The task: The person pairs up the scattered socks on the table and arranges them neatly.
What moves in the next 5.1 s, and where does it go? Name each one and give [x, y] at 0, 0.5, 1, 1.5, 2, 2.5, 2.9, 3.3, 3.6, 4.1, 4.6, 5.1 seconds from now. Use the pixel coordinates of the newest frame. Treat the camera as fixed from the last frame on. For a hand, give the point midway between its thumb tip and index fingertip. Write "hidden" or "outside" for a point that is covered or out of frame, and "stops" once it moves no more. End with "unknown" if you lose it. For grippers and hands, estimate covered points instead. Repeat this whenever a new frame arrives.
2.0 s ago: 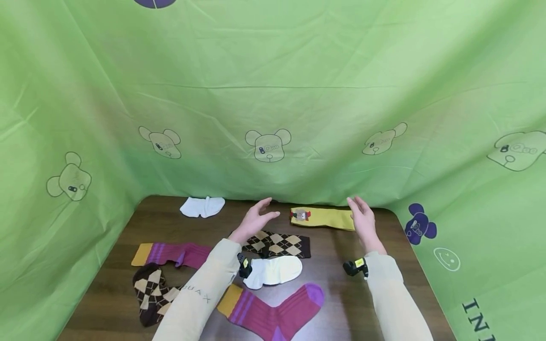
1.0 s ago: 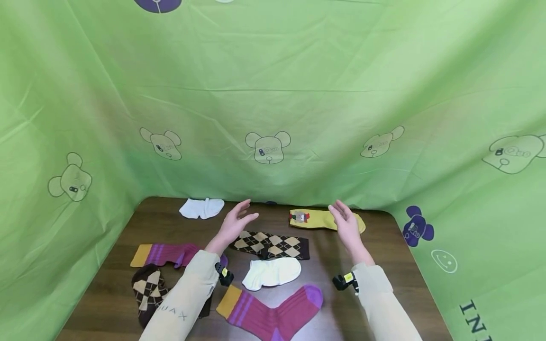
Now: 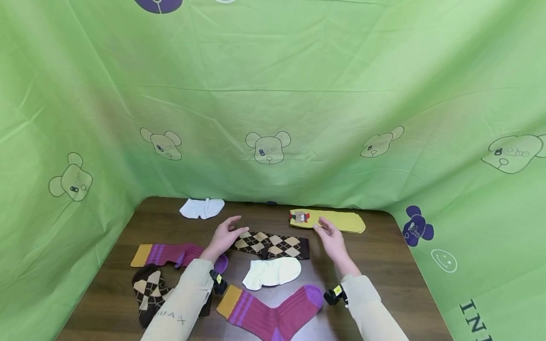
brown argyle sock: [271, 245] [271, 245] [271, 245] [271, 245] [272, 245] [272, 245] [271, 245] [270, 244] [271, 242] [272, 239] [277, 236] [283, 236]
left hand: [248, 223] [245, 231] [246, 235] [245, 240] [245, 246] [245, 245] [246, 235] [249, 231] [249, 229] stops
right hand: [324, 223] [314, 234] [309, 241] [310, 243] [308, 248] [309, 251] [308, 249] [307, 248] [307, 245] [311, 239] [318, 233] [330, 232]

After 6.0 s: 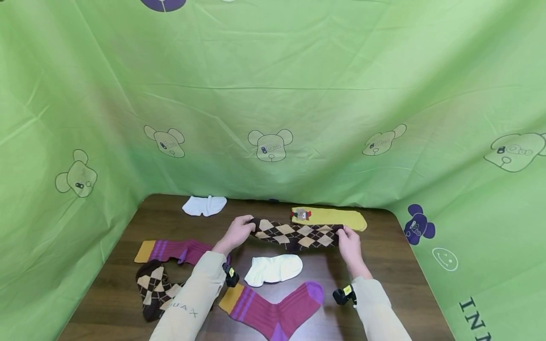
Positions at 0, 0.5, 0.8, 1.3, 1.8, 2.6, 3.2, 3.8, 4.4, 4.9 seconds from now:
brown argyle sock: [295, 235] [302, 234] [307, 234] [316, 235] [324, 238] [332, 244] [334, 247] [335, 244] stops
left hand: [260, 230] [265, 229] [268, 231] [277, 233] [284, 234] [294, 240] [300, 242] [303, 241] [299, 238] [299, 233]
right hand: [344, 233] [351, 233] [356, 232] [366, 232] [373, 232] [384, 239] [381, 241] [375, 242] [375, 245] [379, 239]

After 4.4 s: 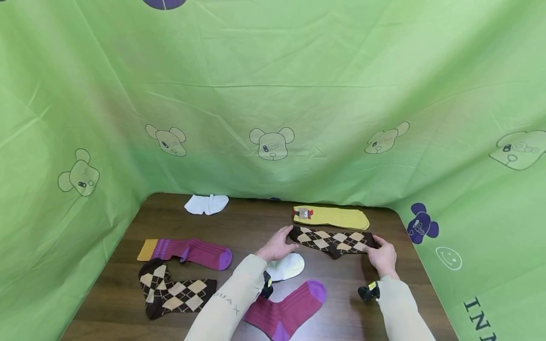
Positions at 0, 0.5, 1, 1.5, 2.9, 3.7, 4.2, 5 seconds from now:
left hand: [301, 237] [300, 232] [296, 226] [290, 222] [267, 220] [248, 221] [228, 223] [181, 219]
right hand: [377, 244] [382, 238] [381, 231] [376, 226] [346, 222] [331, 224] [322, 225] [297, 231]

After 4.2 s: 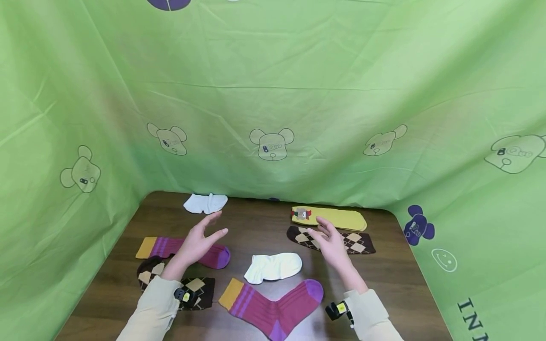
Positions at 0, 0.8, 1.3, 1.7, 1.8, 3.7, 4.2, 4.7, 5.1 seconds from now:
brown argyle sock: [154, 275] [154, 275] [154, 275] [154, 275] [154, 275] [168, 291] [169, 291] [170, 289] [171, 285]
left hand: [227, 221] [181, 217] [160, 232] [152, 250] [153, 254] unknown
right hand: [320, 224] [296, 230] [268, 242] [248, 260] [243, 263] [205, 287] stops

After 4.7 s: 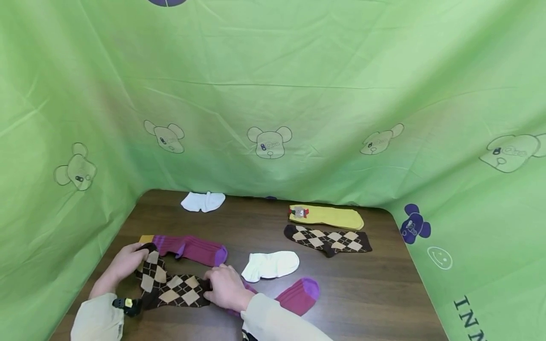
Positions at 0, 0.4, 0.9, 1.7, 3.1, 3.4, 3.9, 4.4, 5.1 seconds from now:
brown argyle sock: [165, 286] [168, 283] [174, 273] [190, 258] [213, 235] [219, 232] [229, 229] [236, 227] [252, 226]
right hand: [208, 290] [205, 286] [210, 272] [224, 249] [258, 231] [264, 231] [277, 230] [284, 230] [300, 225]

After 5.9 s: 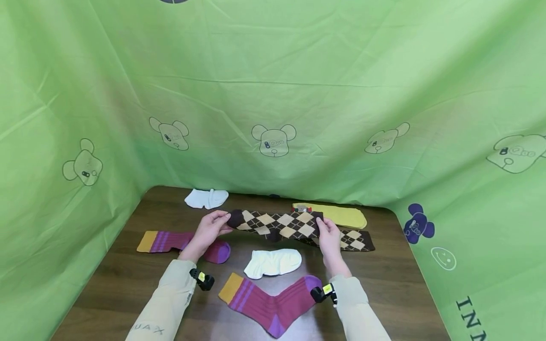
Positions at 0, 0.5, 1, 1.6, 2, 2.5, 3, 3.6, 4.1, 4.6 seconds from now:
brown argyle sock: [276, 224] [288, 228] [300, 228] [314, 231] [323, 230] [333, 232] [335, 236] [332, 238] stops
left hand: [234, 218] [247, 222] [263, 224] [282, 227] [288, 229] [299, 232] [303, 236] [300, 235] stops
right hand: [323, 220] [334, 221] [345, 222] [358, 222] [367, 222] [379, 223] [383, 229] [377, 239] [374, 241] [367, 242]

